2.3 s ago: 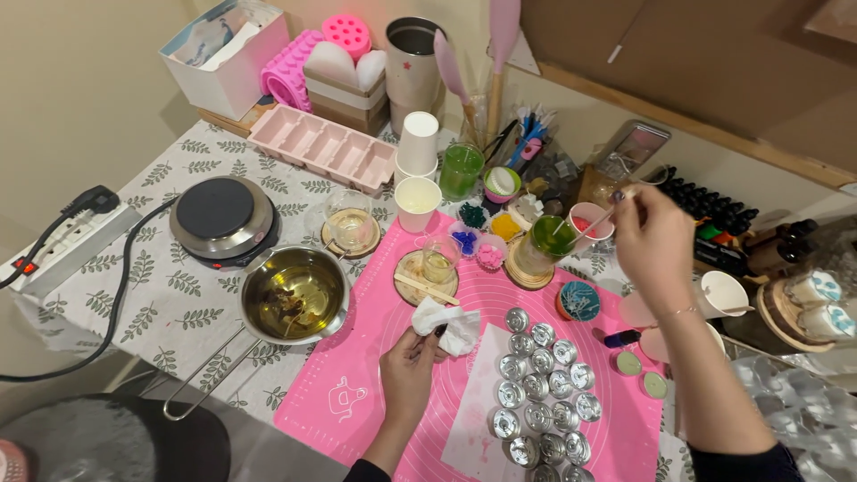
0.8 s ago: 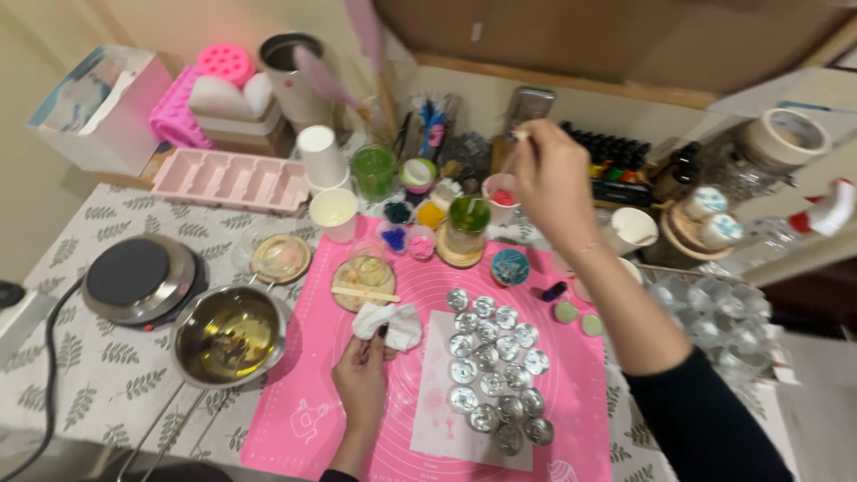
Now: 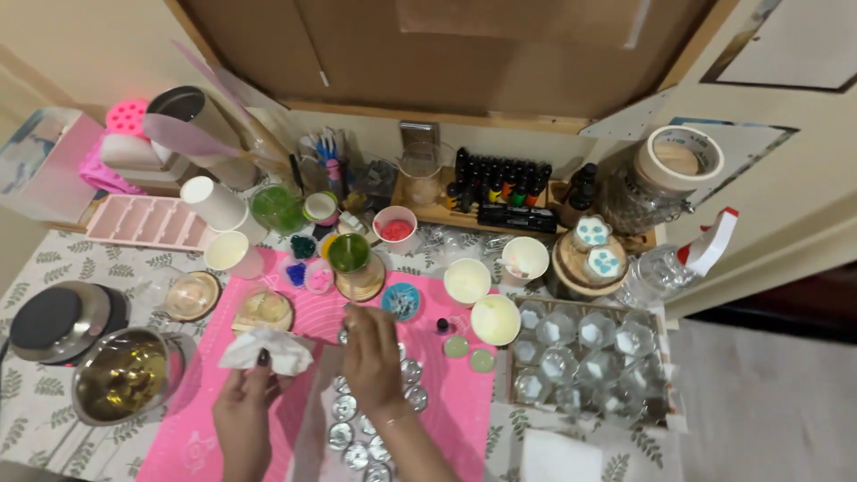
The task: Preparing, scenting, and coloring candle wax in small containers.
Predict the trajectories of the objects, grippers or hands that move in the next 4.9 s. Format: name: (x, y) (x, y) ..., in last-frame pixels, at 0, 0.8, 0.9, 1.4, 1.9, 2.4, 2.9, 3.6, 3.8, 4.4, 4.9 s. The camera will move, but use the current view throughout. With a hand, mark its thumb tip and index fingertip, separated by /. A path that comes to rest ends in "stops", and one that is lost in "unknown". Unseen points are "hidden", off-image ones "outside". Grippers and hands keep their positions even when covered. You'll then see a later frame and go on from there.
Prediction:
crumpled white tissue: (266, 351) (291, 308) (290, 307) (293, 307) (276, 320) (273, 341) (246, 351) (259, 346) stops
clear glass stirring rod: hidden (379, 295) (378, 294) (377, 290) (354, 275) (351, 207) hidden hidden hidden hidden hidden
left hand: (260, 363)/(266, 350) (292, 325)/(298, 323) (293, 322)/(299, 323) (298, 322)/(302, 317) (292, 338)/(299, 329) (271, 357)/(280, 344) (243, 369)/(257, 358) (257, 361)/(271, 356) stops
right hand: (352, 328)/(351, 307) (370, 336)/(368, 316) (371, 335)/(367, 314) (370, 333)/(369, 313) (338, 314)/(338, 288) (355, 177)/(350, 170) (316, 189)/(321, 190) (311, 196)/(316, 197) stops

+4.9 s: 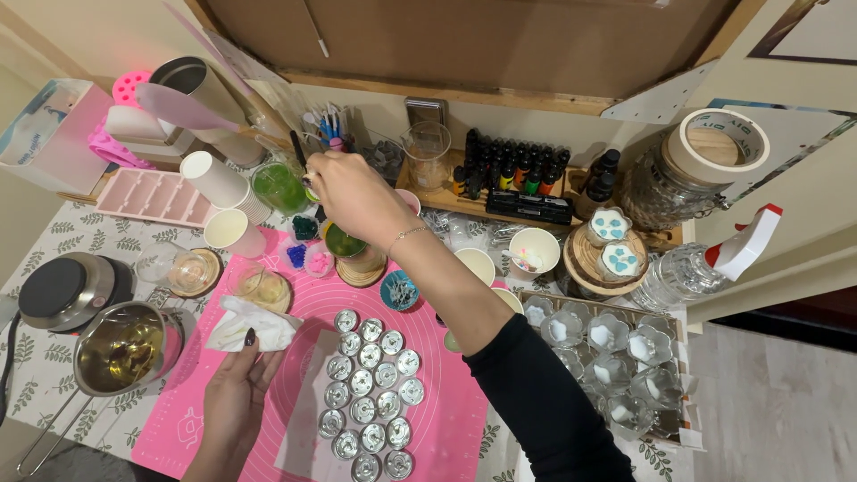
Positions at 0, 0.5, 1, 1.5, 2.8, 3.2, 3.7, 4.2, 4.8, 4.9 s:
crumpled white tissue: (252, 327) (250, 327) (242, 329) (251, 340) (210, 381) (197, 390) (187, 399) (173, 405) (213, 360) (216, 350)
clear glass stirring rod: hidden hidden hidden hidden (280, 230) (282, 221) (299, 221) (310, 212) (308, 232) (312, 227)
left hand: (250, 343)/(263, 333) (247, 344)/(260, 337) (241, 346)/(254, 337) (242, 360)/(258, 347) (195, 398)/(216, 382) (179, 406)/(205, 385) (170, 415)/(196, 395) (156, 418)/(185, 398) (196, 378)/(217, 356) (198, 367)/(219, 344)
right hand: (310, 176)/(319, 179) (313, 175)/(320, 177) (313, 178)/(320, 183) (294, 184)/(302, 184) (274, 199)/(289, 195) (279, 194)/(293, 196) (295, 191)/(309, 188) (308, 183)/(324, 190) (310, 206)/(326, 210) (318, 209)/(330, 210)

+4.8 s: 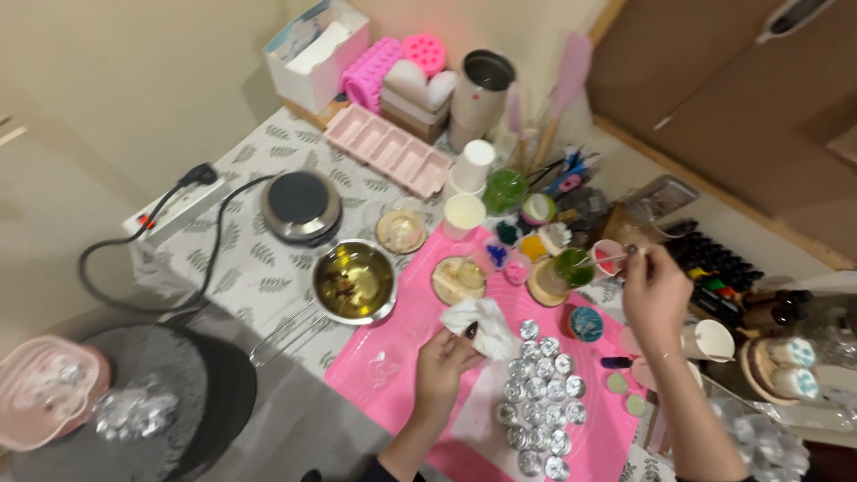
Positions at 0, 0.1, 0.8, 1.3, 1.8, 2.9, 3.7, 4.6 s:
crumpled white tissue: (479, 325) (490, 319) (535, 282) (562, 289) (548, 400) (685, 474) (715, 446) (601, 431)
clear glass stirring rod: (611, 260) (621, 260) (649, 264) (643, 336) (591, 391) (723, 439) (789, 467) outside
left hand: (467, 336)/(475, 322) (475, 328)/(484, 314) (518, 288)/(527, 288) (535, 290)/(546, 293) (522, 381)/(540, 373) (650, 457)/(653, 467) (681, 450)/(686, 438) (586, 429)/(586, 422)
right hand: (638, 246)/(639, 251) (650, 252)/(645, 254) (696, 267)/(684, 267) (720, 365)/(703, 358) (646, 392)/(628, 390) (789, 442)/(780, 441) outside outside

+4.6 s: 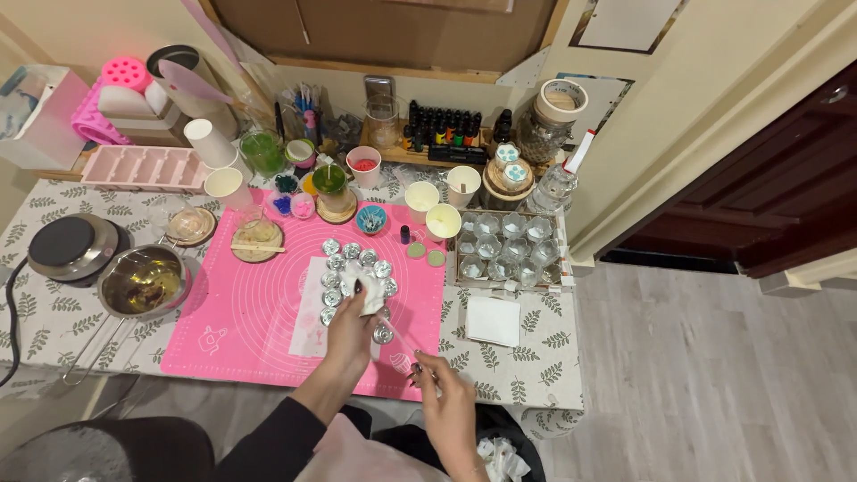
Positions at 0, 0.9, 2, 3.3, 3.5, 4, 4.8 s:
crumpled white tissue: (363, 288) (329, 288) (425, 301) stops
clear glass stirring rod: (406, 345) (436, 331) (448, 347) hidden hidden hidden hidden
glass of green-topped wax with a wick: (331, 186) (331, 186) (331, 186) (341, 190) stops
left hand: (360, 293)/(368, 290) (323, 298)/(333, 299) (396, 327)/(402, 331) (197, 283)/(173, 254) (194, 272)/(172, 243) (204, 273)/(189, 240) (322, 234)/(323, 224)
right hand: (426, 370)/(420, 355) (454, 374)/(451, 367) (460, 374)/(459, 368) (316, 198)/(340, 165) (306, 195)/(338, 156) (304, 196)/(334, 156) (306, 194)/(324, 149)

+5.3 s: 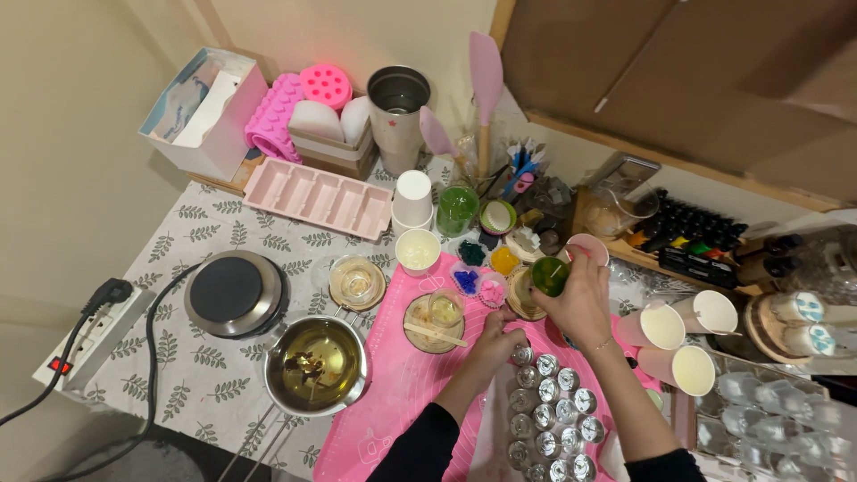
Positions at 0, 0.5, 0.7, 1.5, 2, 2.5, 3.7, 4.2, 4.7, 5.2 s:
left hand: (523, 337)/(516, 317) (525, 341)/(514, 317) (526, 341)/(514, 317) (526, 341)/(514, 322) (529, 342)/(513, 324) (528, 339)/(513, 322) (532, 354)/(513, 314) (531, 360)/(514, 318) (528, 371)/(514, 331) (530, 370)/(518, 327)
right hand: (535, 294)/(573, 248) (539, 298)/(571, 249) (543, 302)/(569, 250) (552, 311)/(563, 236) (536, 305)/(576, 242) (540, 302)/(580, 243) (587, 311)/(612, 270) (581, 356)/(582, 334) (589, 342)/(595, 322) (601, 301)/(597, 280)

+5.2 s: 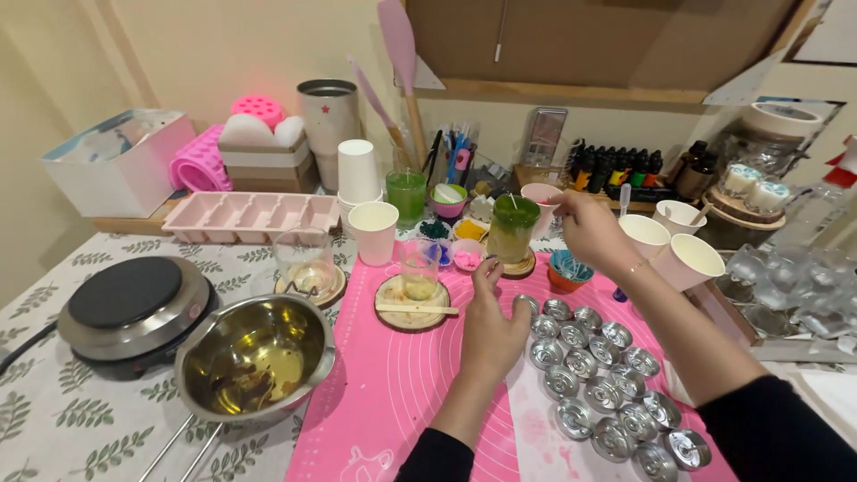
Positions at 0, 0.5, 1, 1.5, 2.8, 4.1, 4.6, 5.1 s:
left hand: (523, 299)/(492, 260) (517, 296)/(483, 255) (512, 297)/(472, 256) (506, 297)/(468, 259) (506, 295)/(467, 256) (505, 289)/(459, 250) (508, 290)/(465, 250) (519, 293)/(480, 252)
right hand: (567, 215)/(554, 202) (506, 208)/(538, 183) (503, 214)/(539, 183) (511, 221)/(536, 180) (509, 211)/(529, 173) (519, 228)/(523, 176) (525, 215)/(531, 170) (703, 289)/(701, 281)

